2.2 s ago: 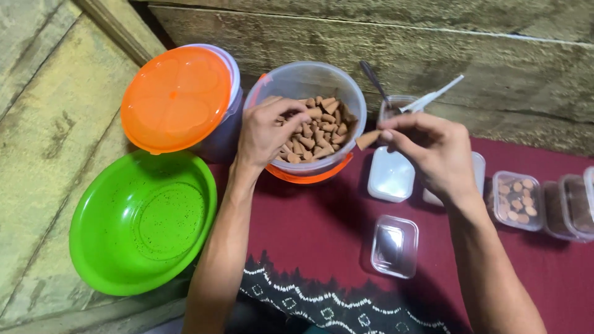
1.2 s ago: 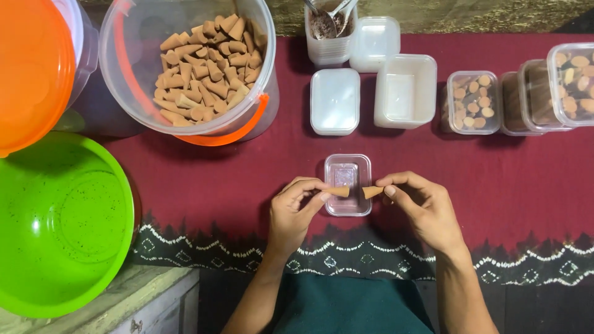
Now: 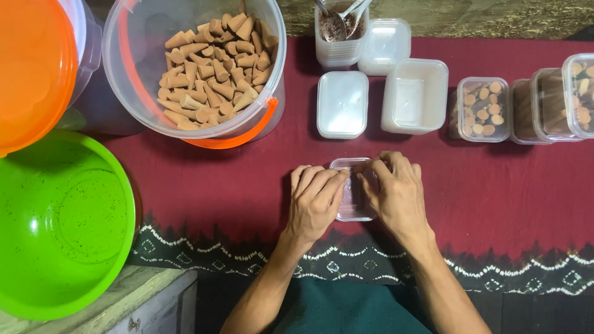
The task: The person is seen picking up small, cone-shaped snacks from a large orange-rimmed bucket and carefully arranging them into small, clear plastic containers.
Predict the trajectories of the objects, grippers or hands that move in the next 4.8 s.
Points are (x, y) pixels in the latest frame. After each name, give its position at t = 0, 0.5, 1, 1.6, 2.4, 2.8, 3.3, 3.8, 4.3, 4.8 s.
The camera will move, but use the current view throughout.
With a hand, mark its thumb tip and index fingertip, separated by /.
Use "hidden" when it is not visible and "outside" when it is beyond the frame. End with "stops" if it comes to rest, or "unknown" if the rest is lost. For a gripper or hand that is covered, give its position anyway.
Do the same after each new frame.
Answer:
left hand: (342, 178)/(347, 174) (344, 178)/(351, 173) (349, 177)/(352, 176) (341, 176)/(342, 171) (337, 177)/(335, 165) stops
right hand: (364, 177)/(369, 172) (364, 176)/(369, 164) (354, 181)/(356, 170) (361, 181)/(364, 174) (356, 183)/(357, 175) (366, 181)/(367, 169) (358, 181)/(361, 169) stops

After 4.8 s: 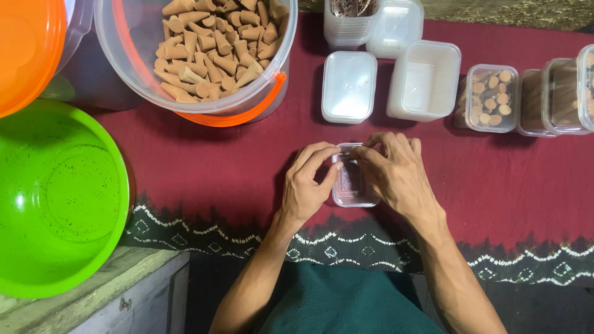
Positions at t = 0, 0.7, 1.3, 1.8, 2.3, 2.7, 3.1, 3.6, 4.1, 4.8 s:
left hand: (340, 161)/(340, 149) (341, 162)/(340, 149) (357, 167)/(362, 154) (354, 168)/(361, 156) (353, 168)/(362, 155) stops
right hand: (366, 163)/(360, 154) (373, 173)/(370, 144) (371, 170)/(368, 143) (371, 167)/(366, 142) (369, 165)/(365, 143) (369, 165)/(367, 144) (369, 166)/(368, 145) (370, 165)/(371, 147) (369, 168)/(373, 150) (367, 169)/(376, 150)

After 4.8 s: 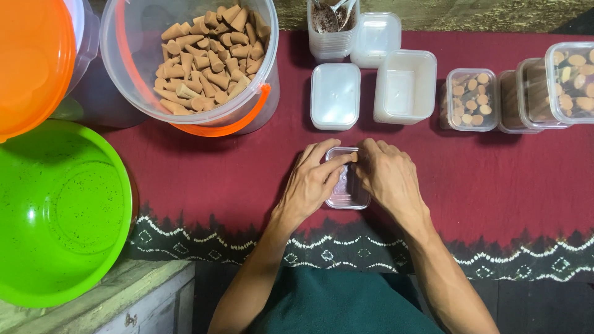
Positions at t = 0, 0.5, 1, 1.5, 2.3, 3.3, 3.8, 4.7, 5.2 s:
pale tan cone snack: hidden hidden hidden hidden hidden hidden (197, 39) (376, 147) (375, 150)
left hand: (341, 168)/(349, 159) (340, 168)/(351, 160) (340, 167)/(352, 157) (294, 173)/(297, 154) (201, 75)/(210, 76) (195, 90)/(199, 96) (202, 87)/(207, 82) (338, 156)/(342, 151) (332, 152)/(340, 149)
right hand: (359, 173)/(366, 155) (358, 173)/(362, 153) (358, 173)/(362, 146) (355, 162)/(357, 140) (236, 95)/(236, 83) (217, 77)/(226, 63) (203, 44)/(188, 23) (370, 155)/(369, 141) (372, 154)/(380, 145)

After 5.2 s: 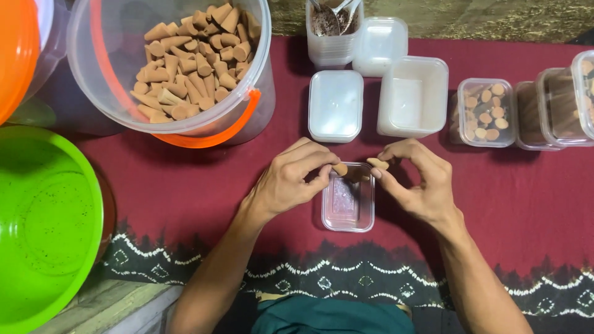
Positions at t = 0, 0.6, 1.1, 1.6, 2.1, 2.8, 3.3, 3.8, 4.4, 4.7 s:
pale tan cone snack: (378, 163) (356, 176) (360, 174) (361, 174) (361, 174) (352, 165) (345, 160) (343, 163) (330, 170) (331, 170)
left hand: (329, 164)/(338, 161) (331, 171)/(340, 172) (334, 171)/(339, 174) (332, 170)/(338, 172) (335, 168)/(340, 167) (325, 161)/(329, 158) (330, 171)/(333, 162) (331, 168)/(331, 163) (324, 159)/(327, 154) (323, 159)/(326, 155)
right hand: (374, 168)/(383, 157) (361, 177)/(365, 170) (365, 175)/(366, 167) (366, 174)/(368, 166) (367, 174)/(367, 165) (341, 186)/(341, 176) (352, 161)/(354, 152) (353, 171)/(353, 154) (341, 183)/(340, 170) (341, 182)/(335, 172)

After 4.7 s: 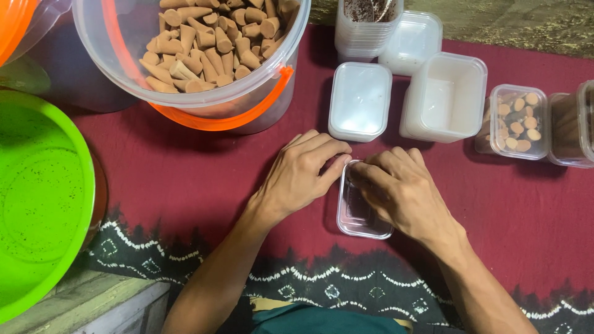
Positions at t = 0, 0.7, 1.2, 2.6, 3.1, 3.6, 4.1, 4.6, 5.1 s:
left hand: (347, 157)/(350, 152) (347, 157)/(352, 153) (352, 161)/(356, 155) outside (201, 42)/(204, 28) (179, 28)/(188, 20) outside outside outside
right hand: (363, 183)/(357, 173) (366, 181)/(362, 172) (377, 178)/(373, 168) (225, 3)/outside (243, 33)/(236, 16) (244, 40)/(245, 20) (250, 39)/(261, 17) (216, 29)/(230, 19) (218, 26)/(225, 24)

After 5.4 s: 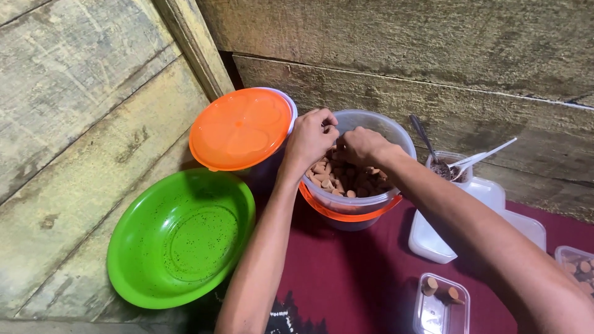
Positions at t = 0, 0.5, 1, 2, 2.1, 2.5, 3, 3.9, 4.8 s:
brown cone snack: hidden hidden hidden (427, 255) (432, 270) (440, 284) (438, 290) (437, 288) (440, 297)
brown cone snack: hidden hidden hidden (474, 273) (478, 291) (476, 303) (481, 301) stops
left hand: (332, 128)/(335, 126) (336, 128)/(335, 130) (336, 128)/(337, 131) (424, 257)/(433, 243) (430, 268)/(441, 262) (435, 282)/(445, 274) (443, 293)/(446, 290) (437, 292)/(434, 283) (436, 296)/(445, 295)
right hand: (343, 154)/(346, 153) (344, 158)/(351, 154) (350, 157)/(352, 156) (486, 268)/(479, 263) (487, 291)/(483, 281) (477, 311)/(479, 297) (475, 306)/(470, 289) (482, 302)/(481, 291) (477, 302)/(478, 296)

